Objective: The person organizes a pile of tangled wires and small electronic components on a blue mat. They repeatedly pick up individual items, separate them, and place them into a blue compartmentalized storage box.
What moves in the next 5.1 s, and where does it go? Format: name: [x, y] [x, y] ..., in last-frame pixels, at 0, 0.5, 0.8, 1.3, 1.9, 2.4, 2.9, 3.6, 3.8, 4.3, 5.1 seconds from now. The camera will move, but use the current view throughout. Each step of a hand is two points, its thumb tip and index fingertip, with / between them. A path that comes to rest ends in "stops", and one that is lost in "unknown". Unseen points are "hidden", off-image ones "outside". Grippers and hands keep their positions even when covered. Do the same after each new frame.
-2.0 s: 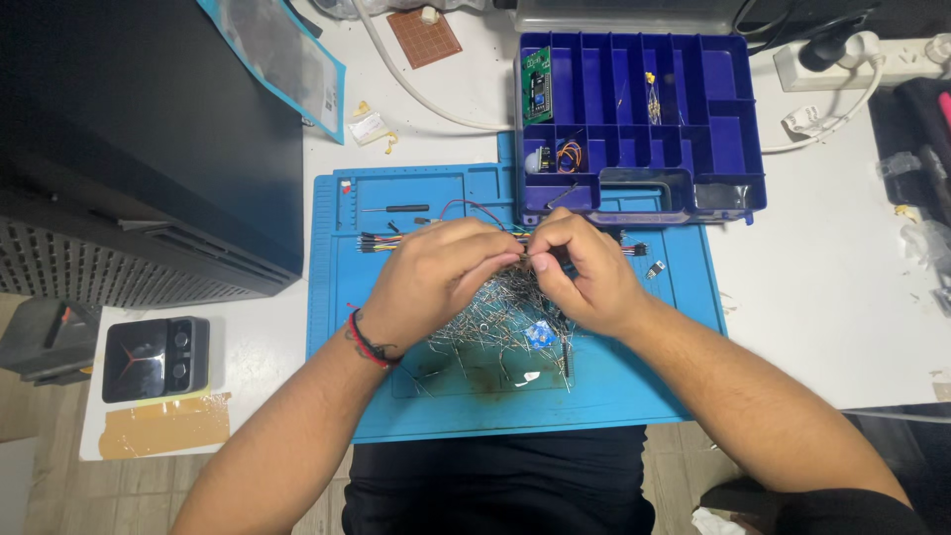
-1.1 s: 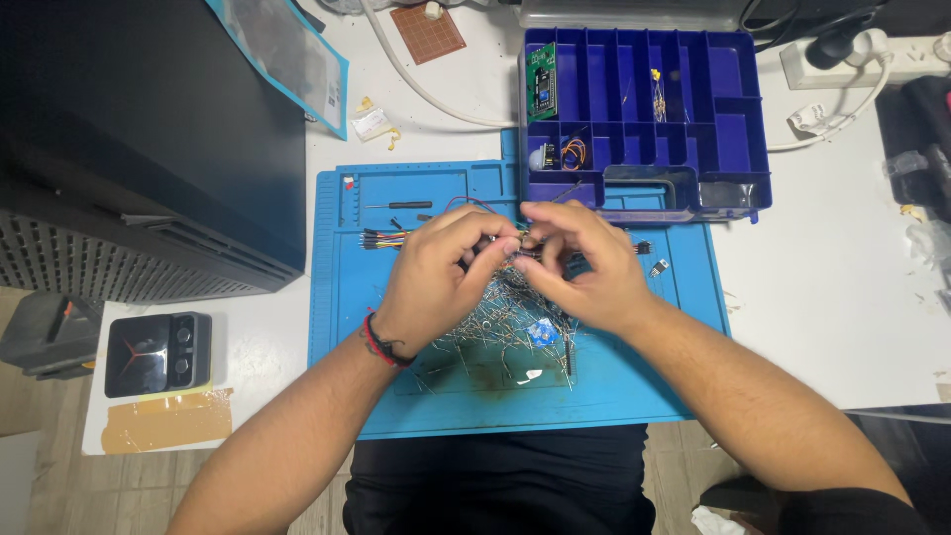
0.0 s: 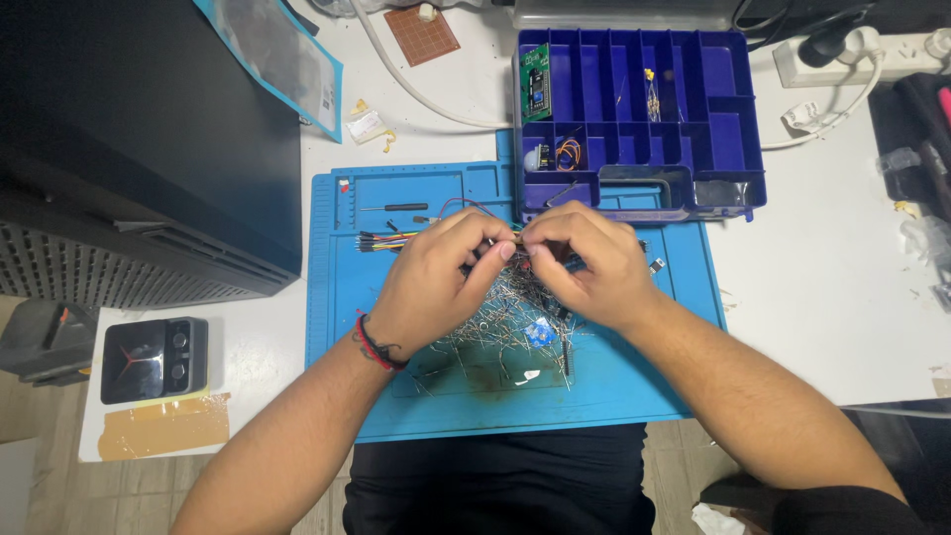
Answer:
thin brown wire piece: [519, 239] [568, 145] hidden hidden hidden hidden hidden hidden hidden hidden hidden
pile of small wire-leaded components: [499, 314] [499, 314] [499, 314] [499, 314] [499, 314] [499, 314] [482, 304] [469, 299] [489, 296] [494, 294] [473, 297]
left hand: [506, 246]/[512, 241] [494, 239]/[500, 217] [487, 232]/[495, 214] [465, 206]/[472, 190] [425, 226]/[424, 223] [422, 270]/[408, 269] [459, 250]/[425, 251] [466, 248]/[429, 249] [470, 252]/[430, 255] [482, 256]/[452, 255] [478, 254]/[454, 262]
right hand: [527, 241]/[525, 240] [585, 138]/[574, 131] [577, 160]/[560, 134] [537, 203]/[562, 149] [529, 205]/[564, 152] [518, 267]/[510, 242] [471, 468]/[412, 422] [508, 384]/[478, 339] [580, 401]/[579, 379] [558, 451]/[535, 378] [496, 340]/[493, 330]

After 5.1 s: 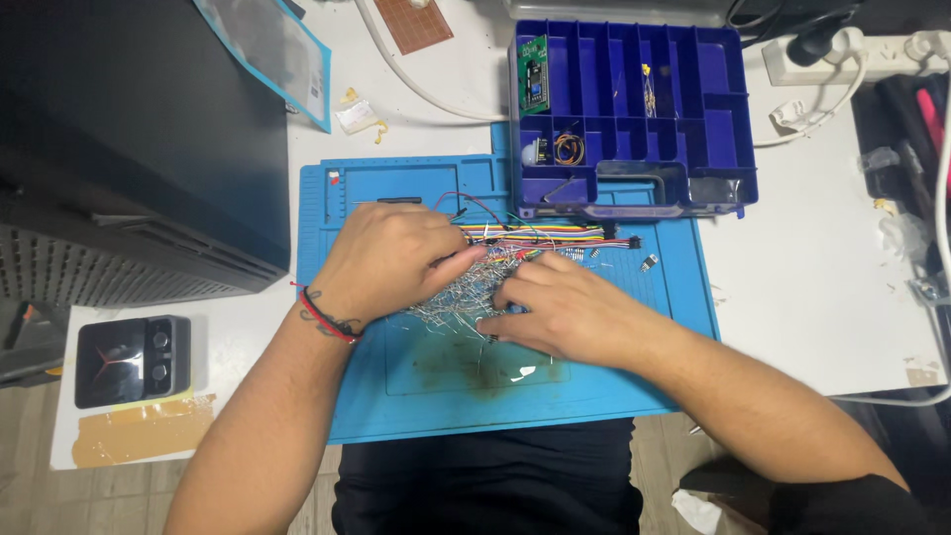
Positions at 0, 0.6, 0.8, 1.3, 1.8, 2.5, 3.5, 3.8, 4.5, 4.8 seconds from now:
pile of small wire-leaded components: [470, 294] [508, 298] [508, 298] [508, 298] [508, 298] [508, 298] [521, 291] [525, 292] [513, 300] [519, 308]
small component with wire leads: hidden [534, 257] [534, 261] [531, 261] [681, 140] hidden hidden hidden hidden hidden
left hand: [476, 250]/[451, 259] [521, 276]/[537, 247] [520, 262]/[533, 246] [526, 263]/[531, 253] [501, 238]/[504, 202] [495, 234]/[492, 206] [499, 291]/[508, 260] [504, 292]/[501, 269] [516, 268]/[507, 263] [526, 258]/[531, 254]
right hand: [494, 338]/[490, 328] [532, 266]/[540, 251] [526, 276]/[536, 251] [535, 267]/[533, 251] [682, 144]/[684, 140] [766, 132]/[801, 63] [574, 244]/[566, 246] [554, 267]/[549, 258] [534, 277]/[536, 276] [529, 291]/[540, 252]

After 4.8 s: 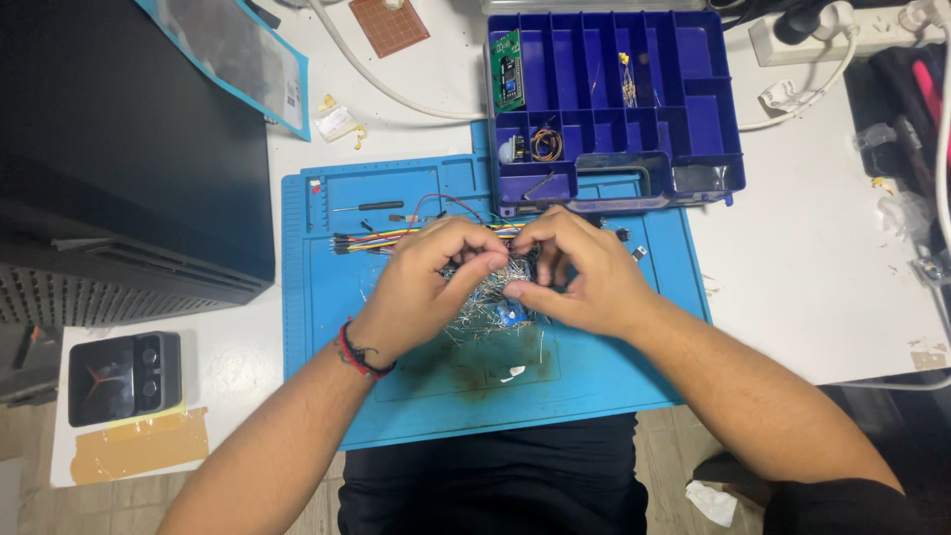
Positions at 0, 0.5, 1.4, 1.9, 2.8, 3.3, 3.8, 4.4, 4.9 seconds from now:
small dark component with wire leads: [508, 254] [522, 250] [521, 268] [521, 268] [523, 263] [524, 265] [526, 259] [520, 270] [520, 275]
left hand: [501, 258]/[506, 254] [519, 274]/[520, 243] [513, 271]/[525, 268] [516, 278]/[526, 259] [514, 273]/[523, 256] [516, 275]/[521, 262] [520, 285]/[525, 263] [509, 275]/[516, 271] [510, 274]/[517, 275]
right hand: [509, 291]/[518, 251] [528, 254]/[531, 252] [522, 266]/[524, 266] [520, 270]/[526, 268] [528, 265]/[537, 265] [528, 262]/[534, 263] [525, 262]/[531, 268] stops

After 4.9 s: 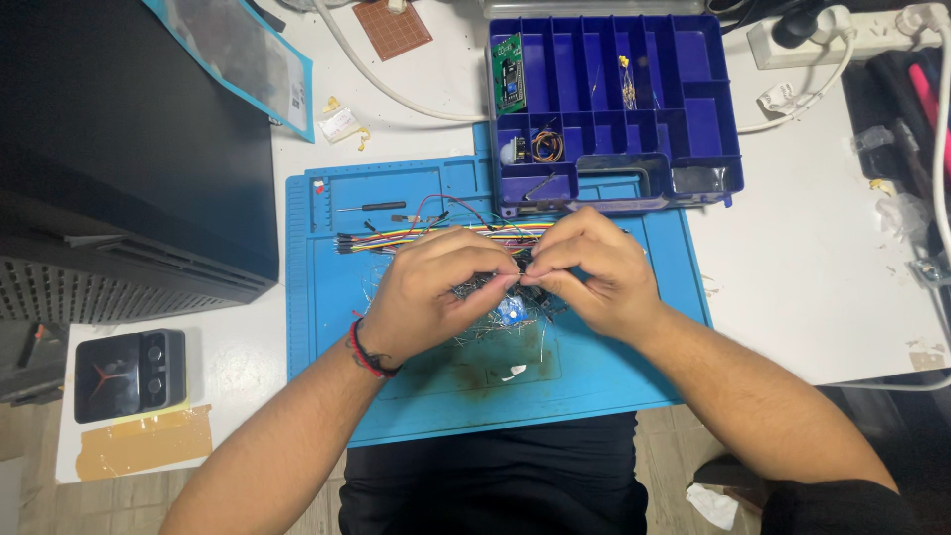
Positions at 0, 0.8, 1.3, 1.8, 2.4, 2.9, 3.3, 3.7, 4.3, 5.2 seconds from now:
small dark component with wire leads: [522, 275] [520, 267] [521, 264] [513, 254] [521, 263] [528, 258] [526, 252] [521, 265] [526, 265] [643, 62]
left hand: [512, 274]/[518, 274] [509, 267]/[514, 263] [512, 264]/[515, 260] [510, 266]/[507, 253] [516, 269]/[517, 262] [512, 267]/[523, 259] [514, 269]/[519, 242] [514, 269]/[522, 260] [514, 270]/[525, 264] [456, 216]/[459, 213]
right hand: [526, 268]/[529, 273] [523, 266]/[525, 264] [526, 259]/[526, 261] [519, 277]/[532, 241] [521, 264]/[529, 260] [530, 253]/[536, 251] [534, 248]/[538, 249] [524, 263]/[526, 263] [530, 260]/[535, 261] [662, 66]/[667, 68]

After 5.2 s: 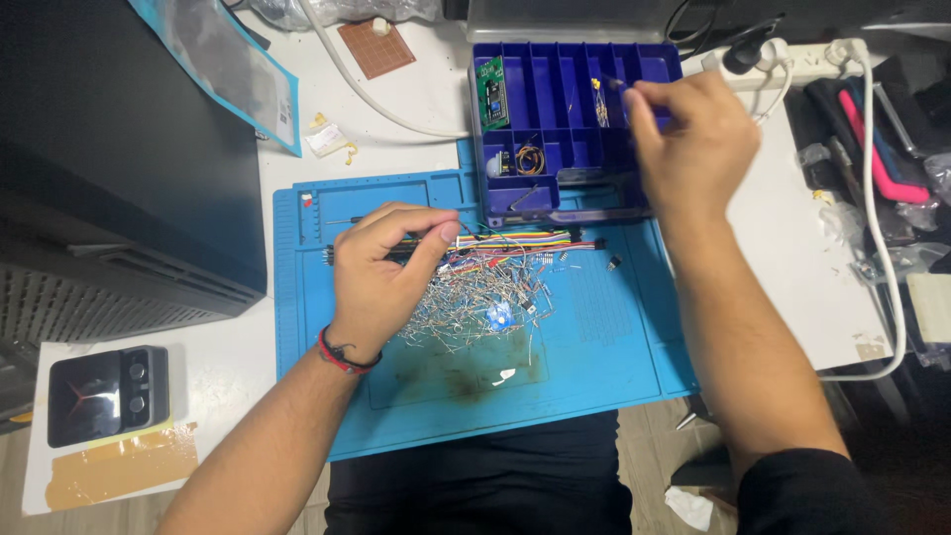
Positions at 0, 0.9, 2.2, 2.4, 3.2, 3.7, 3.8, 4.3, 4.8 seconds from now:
left hand: [452, 224]/[454, 222] [478, 287]/[483, 275] [485, 262]/[492, 258] [497, 274]/[501, 249] [480, 255]/[482, 254] [497, 268]/[494, 250] [497, 266]/[495, 255] [492, 262]/[499, 257] [491, 265]/[497, 264]
right hand: [633, 89]/[637, 91] [566, 172]/[564, 156] [501, 252]/[503, 250] [501, 253]/[505, 253] [499, 242]/[503, 248] [507, 253]/[506, 252] stops

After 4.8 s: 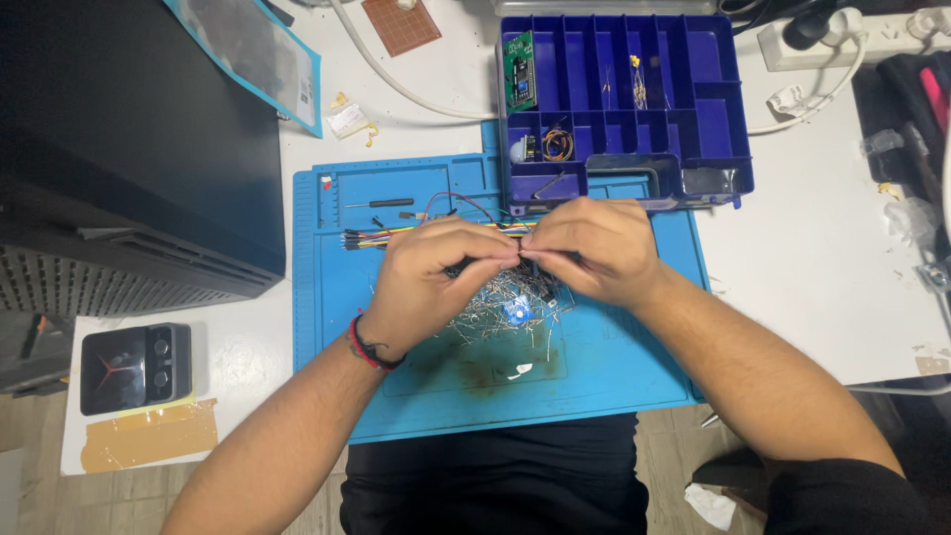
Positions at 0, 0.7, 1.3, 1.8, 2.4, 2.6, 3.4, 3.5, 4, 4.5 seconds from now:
right hand: [524, 247]/[522, 247] [527, 256]/[528, 259] [527, 254]/[525, 254] [529, 255]/[525, 249] [523, 250]/[523, 247] [527, 244]/[531, 245] [521, 258]/[537, 261] stops

